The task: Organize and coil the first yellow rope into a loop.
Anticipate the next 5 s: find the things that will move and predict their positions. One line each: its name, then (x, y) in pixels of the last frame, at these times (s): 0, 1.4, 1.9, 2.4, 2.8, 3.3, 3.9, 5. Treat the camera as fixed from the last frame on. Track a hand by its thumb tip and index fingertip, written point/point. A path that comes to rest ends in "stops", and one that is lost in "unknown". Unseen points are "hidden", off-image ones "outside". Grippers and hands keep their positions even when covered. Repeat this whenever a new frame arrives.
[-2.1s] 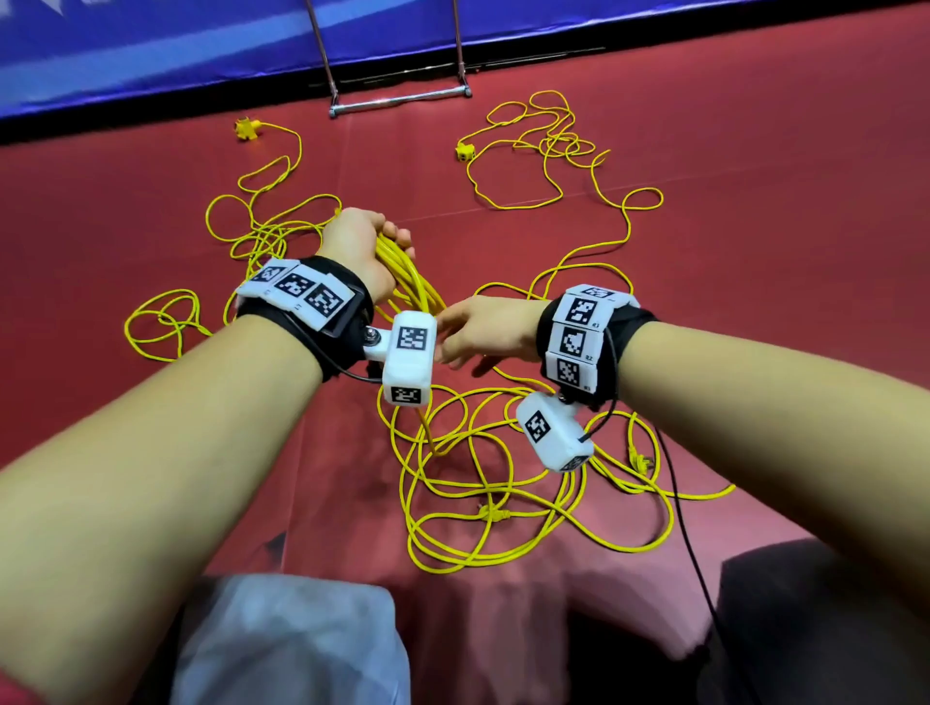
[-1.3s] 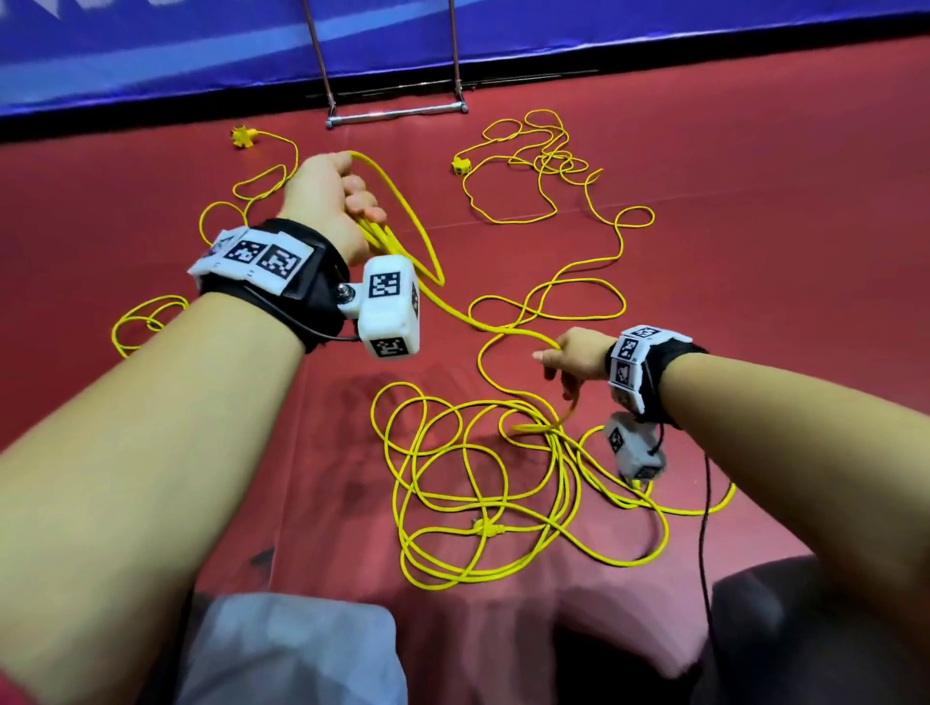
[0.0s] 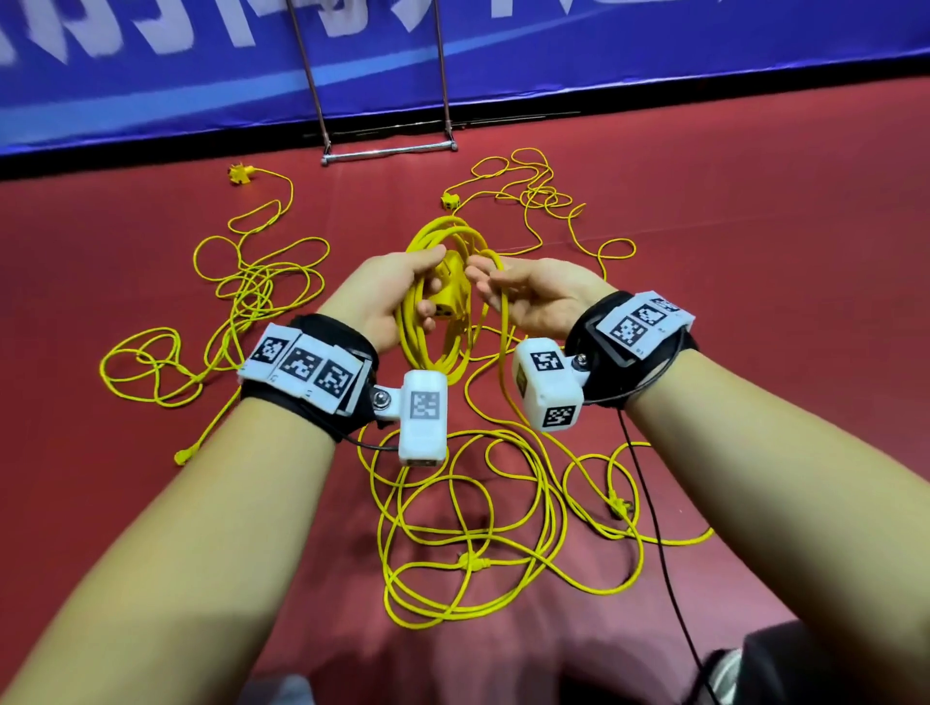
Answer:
yellow cord: (432, 298) (430, 291) (393, 278) (367, 261) (374, 249) (407, 236) (371, 235) (383, 246)
left hand: (444, 249)/(443, 270) (437, 240)/(447, 259) (373, 212)/(386, 225) (341, 187)/(348, 203) (364, 169)/(362, 187) (409, 169)/(413, 192) (368, 176)/(377, 187) (366, 179)/(374, 185)
right hand: (491, 285)/(476, 264) (447, 285)/(440, 263) (455, 381)/(461, 377) (517, 359)/(535, 385) (490, 259)/(486, 234) (476, 241)/(459, 192) (521, 235)/(497, 232) (456, 291)/(456, 288)

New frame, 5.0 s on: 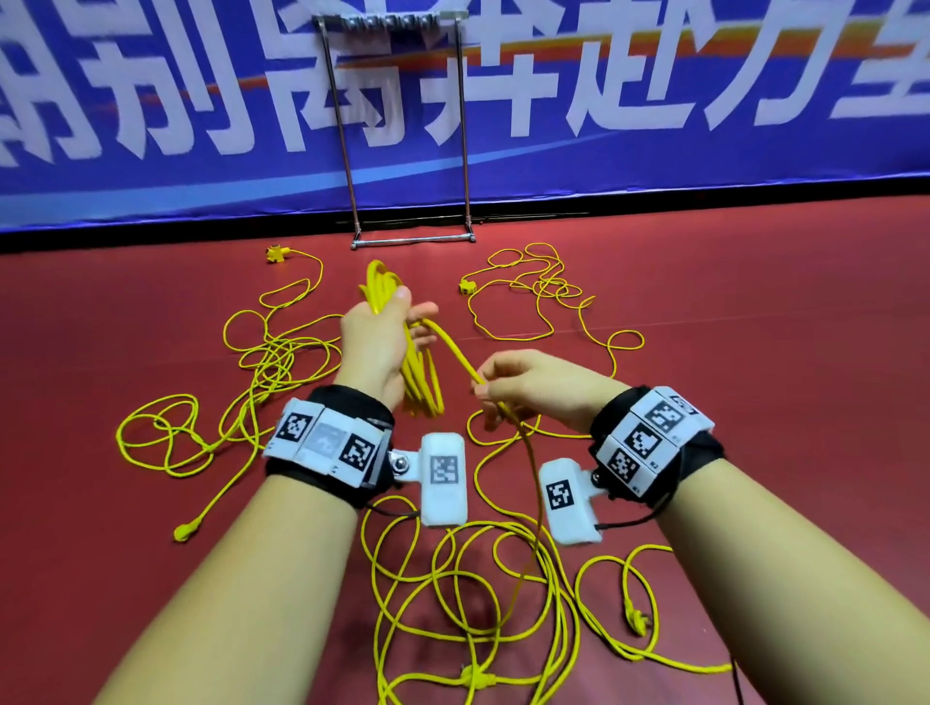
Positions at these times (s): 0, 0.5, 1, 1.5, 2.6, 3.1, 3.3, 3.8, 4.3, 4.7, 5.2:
yellow cord: (413, 349) (376, 330) (423, 347) (431, 351) (394, 339) (359, 336) (370, 337) (395, 332) (415, 348) (363, 338) (362, 336)
left hand: (402, 290)/(409, 297) (361, 262)/(369, 268) (415, 286)/(421, 306) (446, 287)/(439, 311) (389, 281)/(401, 295) (318, 250)/(323, 278) (354, 254)/(341, 282) (399, 261)/(396, 283) (413, 275)/(413, 291) (352, 254)/(357, 276) (360, 271)/(358, 281)
right hand: (476, 392)/(477, 389) (520, 329)/(511, 331) (495, 342)/(466, 307) (476, 325)/(471, 311) (466, 406)/(462, 397) (513, 434)/(531, 470) (527, 393)/(555, 434) (522, 363)/(525, 377) (509, 412)/(511, 411) (533, 433)/(540, 438) (549, 440)/(558, 437)

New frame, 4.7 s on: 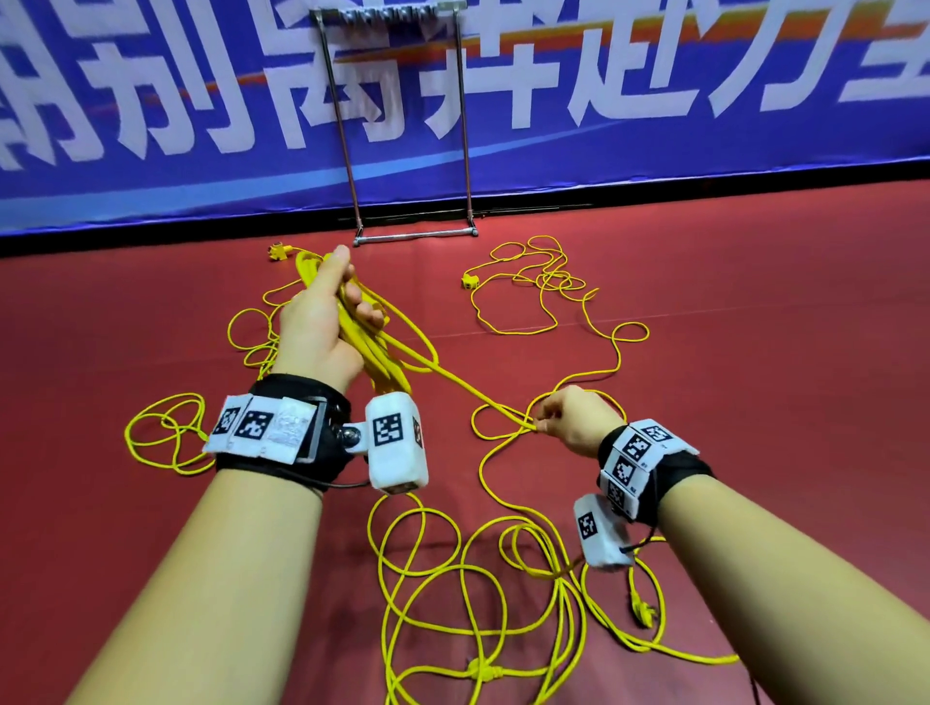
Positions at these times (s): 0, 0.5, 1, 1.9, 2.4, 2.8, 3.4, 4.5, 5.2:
yellow cord: (363, 334) (363, 332) (421, 345) (440, 372) (428, 371) (436, 378) (435, 386) (352, 331) (411, 344)
left hand: (350, 249)/(356, 272) (359, 266)/(357, 276) (439, 303)/(434, 310) (443, 324)/(448, 326) (425, 313)/(445, 321) (431, 313)/(450, 335) (435, 326)/(437, 335) (311, 261)/(311, 278) (417, 279)/(405, 296)
right hand: (536, 426)/(543, 432) (553, 434)/(561, 431) (515, 366)/(514, 343) (464, 398)/(448, 361) (467, 375)/(452, 374) (468, 362)/(448, 362) (459, 385)/(449, 385) (544, 408)/(565, 440) (558, 349)/(557, 339)

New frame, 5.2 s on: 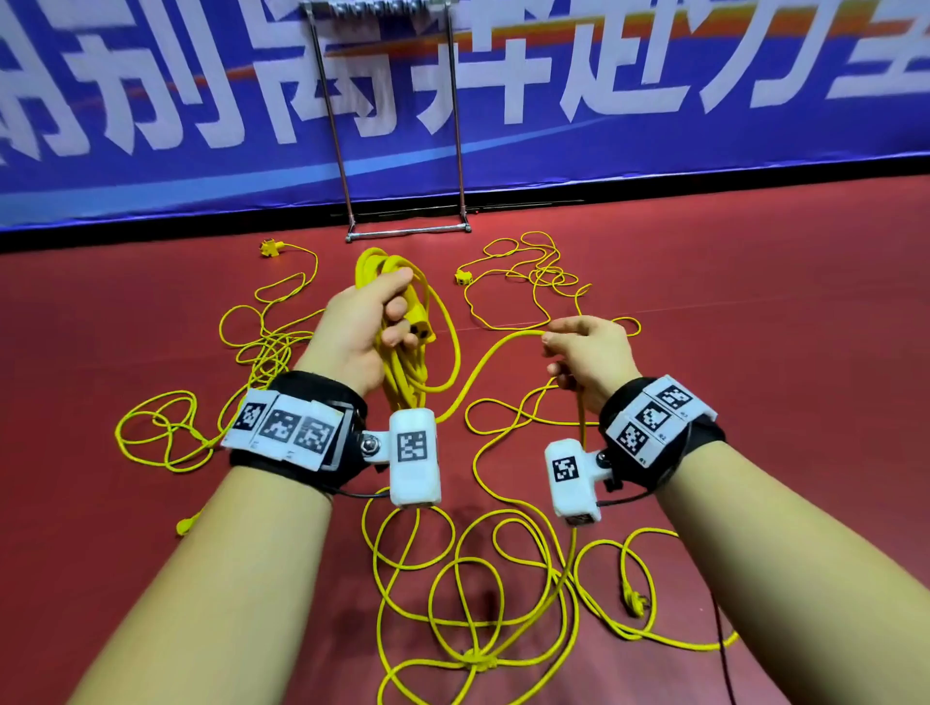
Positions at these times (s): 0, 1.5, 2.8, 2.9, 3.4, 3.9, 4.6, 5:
yellow cord: (403, 337) (447, 364) (446, 377) (445, 377) (440, 381) (425, 382) (353, 338) (356, 342)
left hand: (409, 273)/(397, 289) (467, 309)/(479, 316) (446, 301)/(467, 340) (449, 304)/(470, 339) (443, 328)/(455, 344) (412, 322)/(416, 335) (294, 277)/(298, 292) (326, 278)/(317, 292)
right hand: (549, 342)/(548, 333) (493, 363)/(463, 332) (484, 332)/(478, 329) (482, 338)/(475, 333) (455, 366)/(436, 342) (448, 386)/(449, 372) (542, 414)/(543, 420) (525, 392)/(565, 403)

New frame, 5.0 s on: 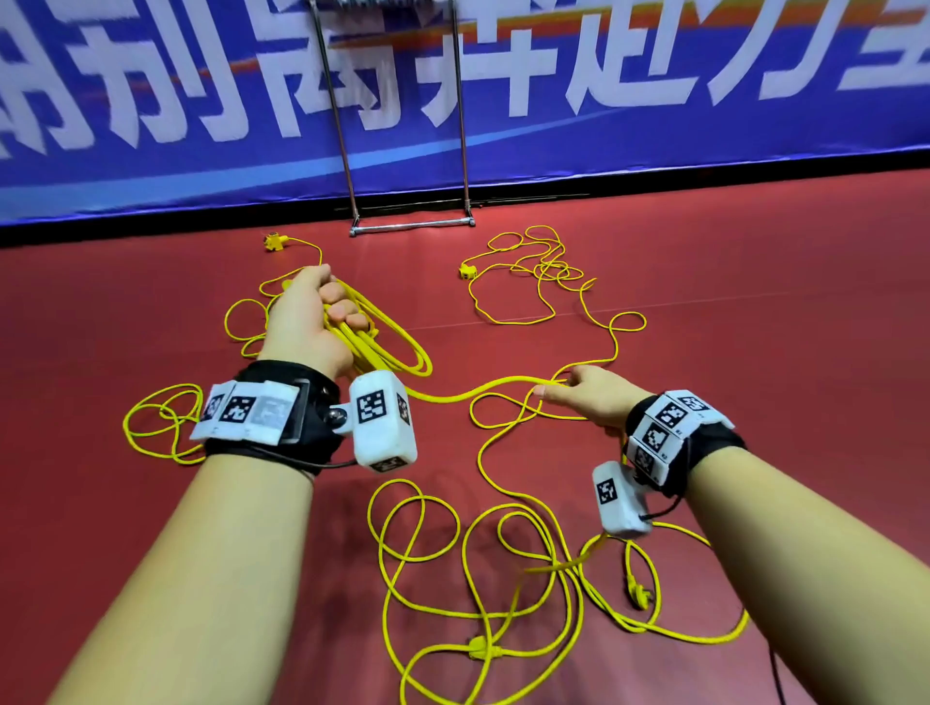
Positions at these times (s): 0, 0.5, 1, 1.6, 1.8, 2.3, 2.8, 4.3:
yellow cord: (363, 334) (412, 342) (427, 349) (470, 367) (477, 375) (471, 375) (452, 371) (469, 390)
left hand: (333, 270)/(325, 284) (410, 283)/(408, 291) (428, 292)/(415, 301) (495, 323)/(499, 331) (510, 336)/(519, 343) (498, 347)/(504, 343) (468, 338)/(460, 335) (482, 327)/(488, 337)
right hand: (532, 385)/(572, 397) (578, 346)/(565, 331) (562, 361)/(555, 339) (519, 333)/(517, 335) (517, 346)/(511, 341) (514, 335)/(530, 327) (470, 391)/(465, 385) (487, 360)/(465, 348)

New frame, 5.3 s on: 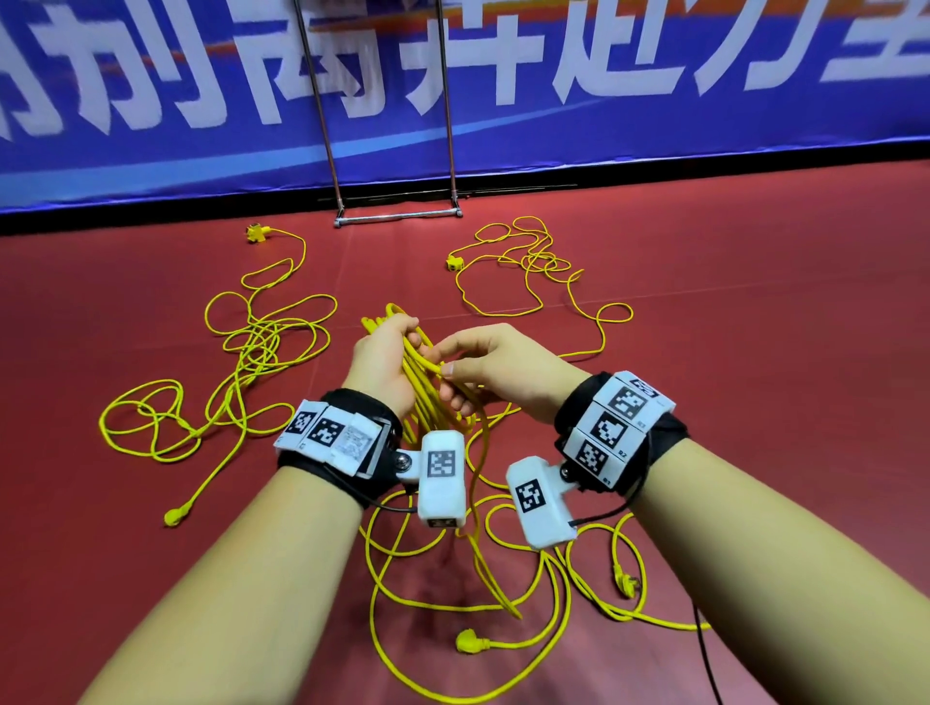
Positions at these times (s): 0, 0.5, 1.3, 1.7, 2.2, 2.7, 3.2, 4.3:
yellow cord: (421, 378) (410, 372) (341, 328) (347, 339) (390, 344) (448, 364) (451, 375) (452, 380)
left hand: (419, 323)/(410, 340) (396, 322)/(382, 331) (304, 273)/(285, 285) (327, 284)/(311, 294) (386, 298)/(372, 303) (465, 328)/(462, 328) (480, 344)/(480, 340) (467, 341)/(463, 343)
right hand: (448, 370)/(427, 363) (442, 401)/(442, 379) (538, 403)/(548, 427) (553, 391)/(553, 411) (534, 355)/(526, 347) (501, 340)/(493, 330) (482, 359)/(468, 331) (494, 330)/(483, 312)

